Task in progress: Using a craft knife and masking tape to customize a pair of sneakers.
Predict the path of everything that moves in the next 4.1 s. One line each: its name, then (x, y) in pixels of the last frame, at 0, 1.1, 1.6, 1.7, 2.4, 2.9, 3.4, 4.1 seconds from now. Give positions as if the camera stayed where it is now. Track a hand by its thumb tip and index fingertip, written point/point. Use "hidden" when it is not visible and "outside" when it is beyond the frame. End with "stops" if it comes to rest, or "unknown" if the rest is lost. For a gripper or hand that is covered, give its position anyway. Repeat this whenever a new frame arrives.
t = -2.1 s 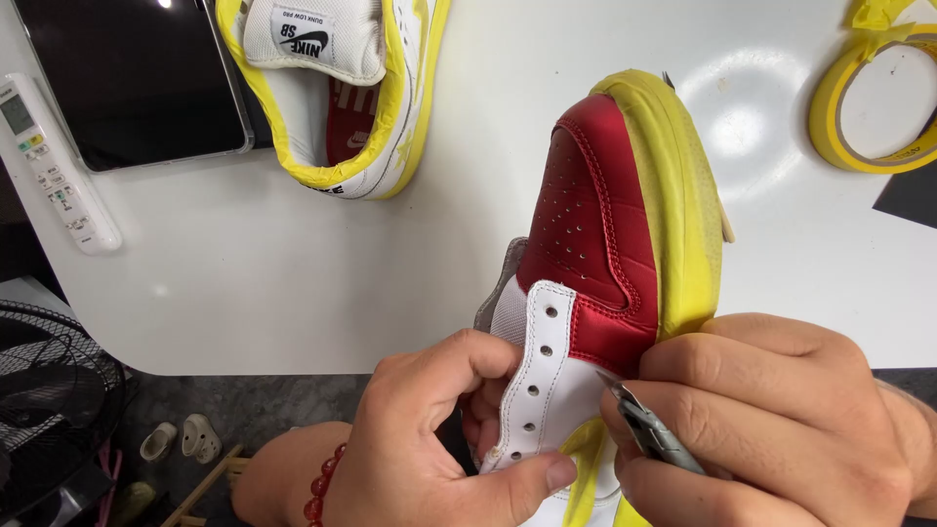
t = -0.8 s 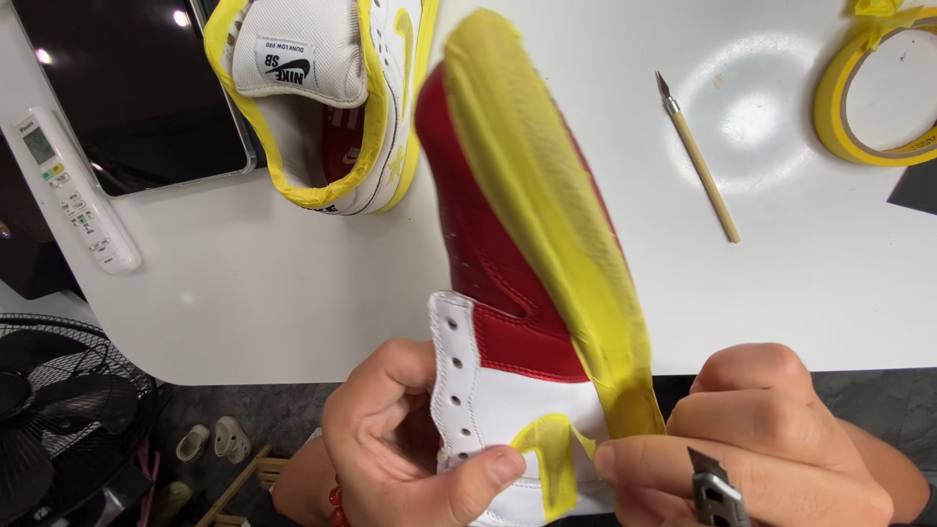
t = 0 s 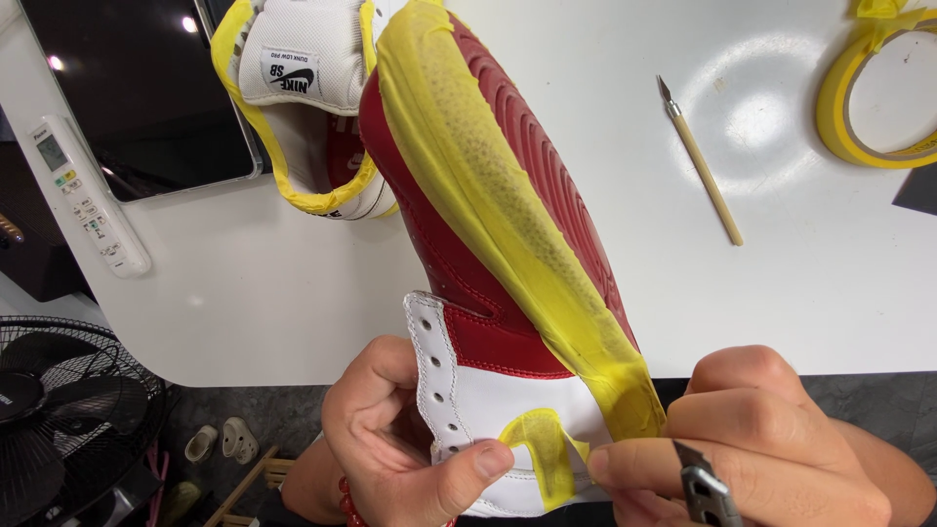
red and white sneaker with yellow tape: (515, 307) (494, 300) (497, 297) (498, 297) (492, 305) (473, 312) (496, 327) (521, 342)
gray utility knife: (707, 493) outside (850, 36) (845, 39) (871, 43) outside outside (715, 517)
small yellow tape scrap: (580, 449) (806, 211) hidden hidden hidden hidden hidden hidden
left hand: (487, 437)/(455, 379) (467, 390)/(446, 336) (482, 365)/(462, 317) (482, 362)/(461, 320) (478, 373)/(456, 329) (456, 408)/(430, 360) (460, 465)/(432, 411) (461, 488)/(438, 425)
right hand: (585, 471)/(606, 477) (860, 224)/(932, 209) (854, 10)/outside (856, 0)/outside (898, 16)/outside (903, 273)/(912, 225) (633, 492)/(649, 461) (626, 496)/(648, 475)

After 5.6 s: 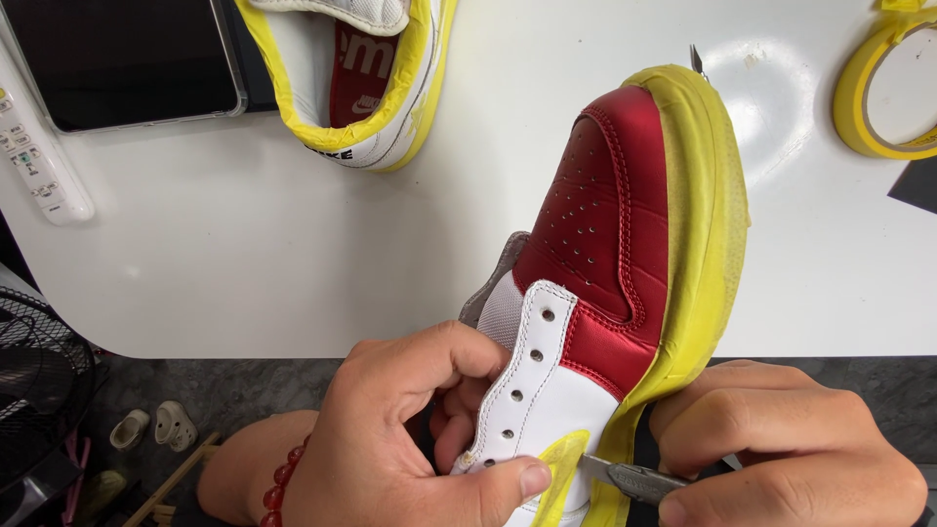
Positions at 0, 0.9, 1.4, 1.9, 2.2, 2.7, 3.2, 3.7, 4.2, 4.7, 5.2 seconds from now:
red and white sneaker with yellow tape: (615, 322) (611, 323) (607, 320) (603, 315) (608, 325) (598, 322) (584, 324) (580, 320) (576, 318) (577, 316) (570, 313)
gray utility knife: (644, 482) (643, 483) (648, 478) (655, 475) (685, 479) (720, 494) (722, 493) (722, 498) (723, 496) (752, 488) (704, 506)
left hand: (531, 477)/(502, 406) (530, 469)/(503, 401) (528, 468)/(507, 392) (527, 469)/(510, 388) (528, 478)/(511, 392) (528, 465)/(508, 395) (528, 461)/(509, 396) (529, 462)/(501, 396) (525, 461)/(500, 392) (526, 455)/(502, 394) (528, 444)/(498, 391)
right hand: outside/(677, 511) outside/(675, 503) outside/(676, 502) outside/(681, 501) outside/(721, 503) (654, 495)/(664, 458) (637, 478)/(659, 456) (634, 471)/(654, 454) (642, 469)/(670, 448) (647, 469)/(671, 446) (599, 466)/(627, 456)

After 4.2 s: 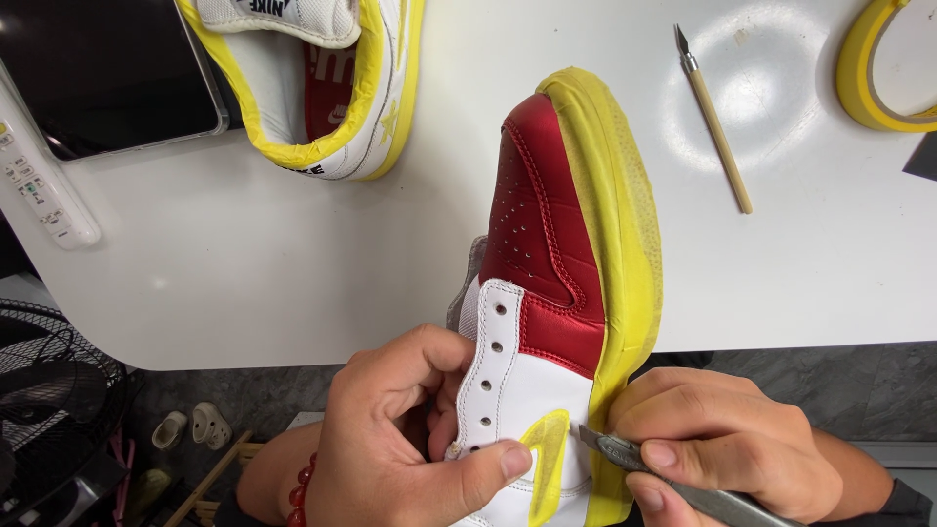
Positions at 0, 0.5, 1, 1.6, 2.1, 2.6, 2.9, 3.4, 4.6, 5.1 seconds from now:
red and white sneaker with yellow tape: (561, 315) (562, 313) (552, 310) (559, 314) (565, 317) (566, 310) (579, 314) (568, 306) (563, 299) (530, 271)
gray utility knife: (710, 499) (740, 492) (689, 510) (691, 512) (694, 512) (681, 510) (662, 514) (662, 510) (663, 506) (646, 499)
left hand: (511, 463)/(485, 393) (511, 457)/(487, 395) (512, 447)/(481, 393) (516, 450)/(482, 397) (518, 455)/(482, 403) (525, 448)/(488, 401) (530, 449)/(491, 408) (530, 442)/(494, 400) (520, 440)/(486, 382) (504, 400)/(468, 342)
right hand: (628, 471)/(655, 450) (632, 472)/(655, 449) (584, 468)/(607, 461) (579, 472)/(607, 472) (586, 471)/(617, 465) (575, 457)/(606, 452) (570, 460)/(599, 456) (561, 455)/(602, 443) (567, 472)/(604, 472) (564, 522)/(621, 522)

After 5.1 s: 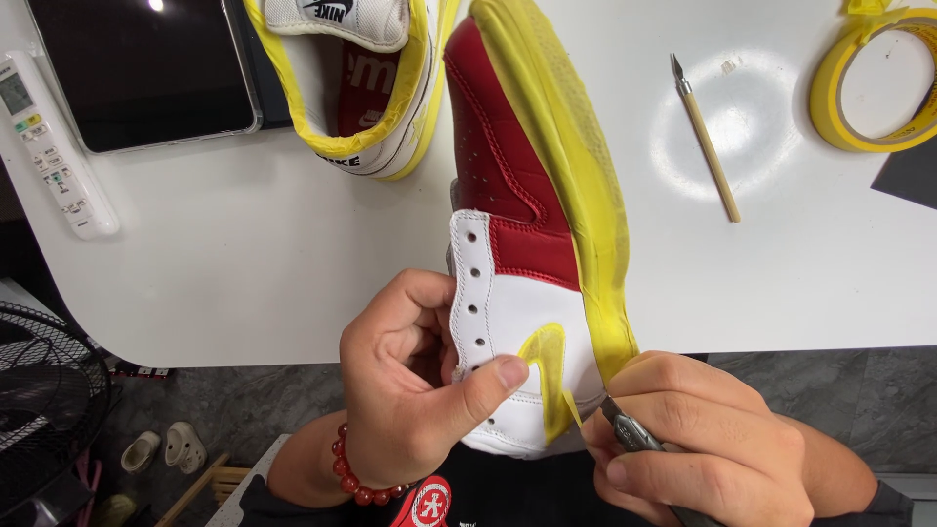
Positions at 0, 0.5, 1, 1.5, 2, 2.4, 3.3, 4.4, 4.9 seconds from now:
red and white sneaker with yellow tape: (536, 249) (520, 229) (511, 219) (469, 214) (519, 240) (491, 231) (436, 243) (615, 347) (580, 370)
gray utility knife: (644, 442) (640, 463) (639, 499) (747, 456) outside (827, 24) (766, 346) (907, 318) (717, 284)
thin yellow tape strip: (572, 408) (572, 418) (574, 432) (639, 448) hidden hidden hidden hidden hidden
left hand: (511, 366)/(478, 315) (497, 339)/(469, 293) (493, 328)/(460, 282) (469, 311)/(428, 263) (491, 309)/(467, 264) (473, 324)/(437, 276) (449, 343)/(378, 273) (547, 433)/(582, 259) (594, 425)/(559, 193)
right hand: (569, 470)/(622, 461) (569, 470)/(623, 482) (580, 498)/(615, 504) (656, 490)/(708, 487) (924, 16)/outside outside (706, 332)/(750, 225) (688, 375)/(810, 177) (572, 352)/(596, 194)

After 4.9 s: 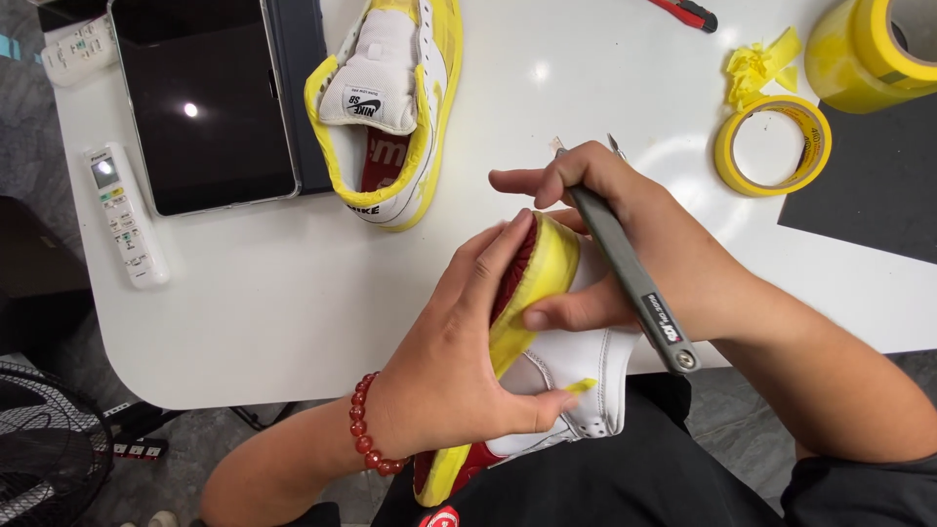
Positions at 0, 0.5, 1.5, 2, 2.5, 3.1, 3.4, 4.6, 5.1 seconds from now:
red and white sneaker with yellow tape: (545, 344) (485, 392) (490, 446) (485, 447) stops
gray utility knife: (630, 266) (763, 300) (580, 461) (659, 441) (637, 425) (638, 429) (639, 426) (549, 450) (550, 449)
left hand: (565, 406)/(522, 214) (514, 311)/(502, 213) (536, 382)/(537, 312) (534, 389)/(539, 314) (539, 388)/(544, 320) stops
right hand: (536, 325)/(545, 211) (760, 266)/(669, 260) (577, 465)/(610, 451) (590, 456)/(620, 442) (559, 457)/(578, 437) (558, 457)/(571, 435) (564, 447)/(576, 430) (553, 469)/(573, 443) (550, 466)/(576, 445)

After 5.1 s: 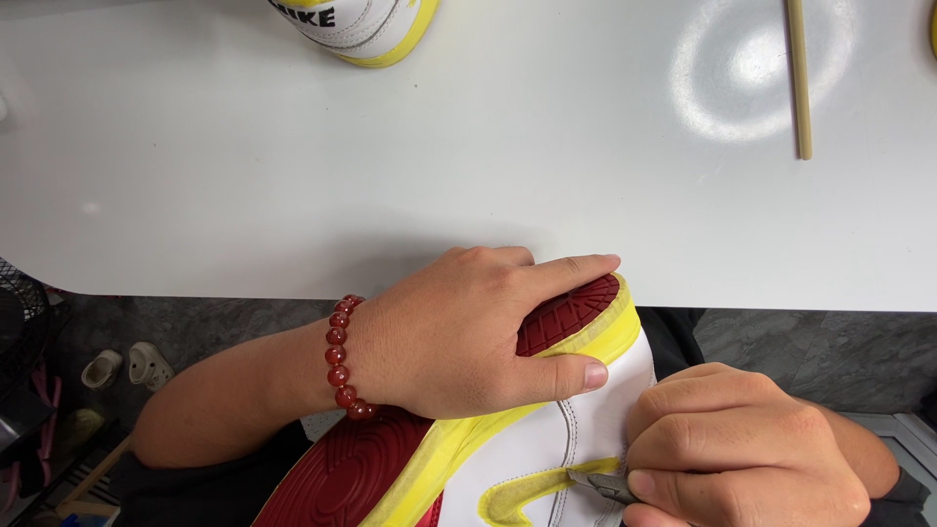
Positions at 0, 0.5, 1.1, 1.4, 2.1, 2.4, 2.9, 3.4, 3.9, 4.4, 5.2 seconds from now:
red and white sneaker with yellow tape: (493, 439) (492, 440) (493, 440) (495, 440) (495, 441) (491, 441) (489, 443) (498, 444) (515, 398) (527, 393) (534, 392)
gray utility knife: (611, 487) (617, 487) (622, 486) (625, 486) (627, 487) (634, 488) (642, 482) (656, 487) (768, 510) (649, 440) (745, 516)
left hand: (592, 380)/(603, 267) (595, 382)/(607, 263) (594, 383)/(609, 263) (596, 382)/(607, 264) (599, 382)/(607, 264) (596, 383)/(609, 264) (591, 385)/(605, 266) (593, 386)/(601, 255) (580, 344)/(574, 169) (589, 350)/(550, 136) (587, 361)/(560, 140)
right hand: (612, 520)/(650, 487) (615, 517)/(656, 485) (623, 516)/(663, 486) (629, 511)/(666, 487) (636, 519)/(672, 484) (634, 517)/(674, 491) (650, 512)/(684, 486) (657, 514)/(697, 489) (702, 514)/(666, 438) (633, 437)/(681, 429) (653, 485)/(695, 446)

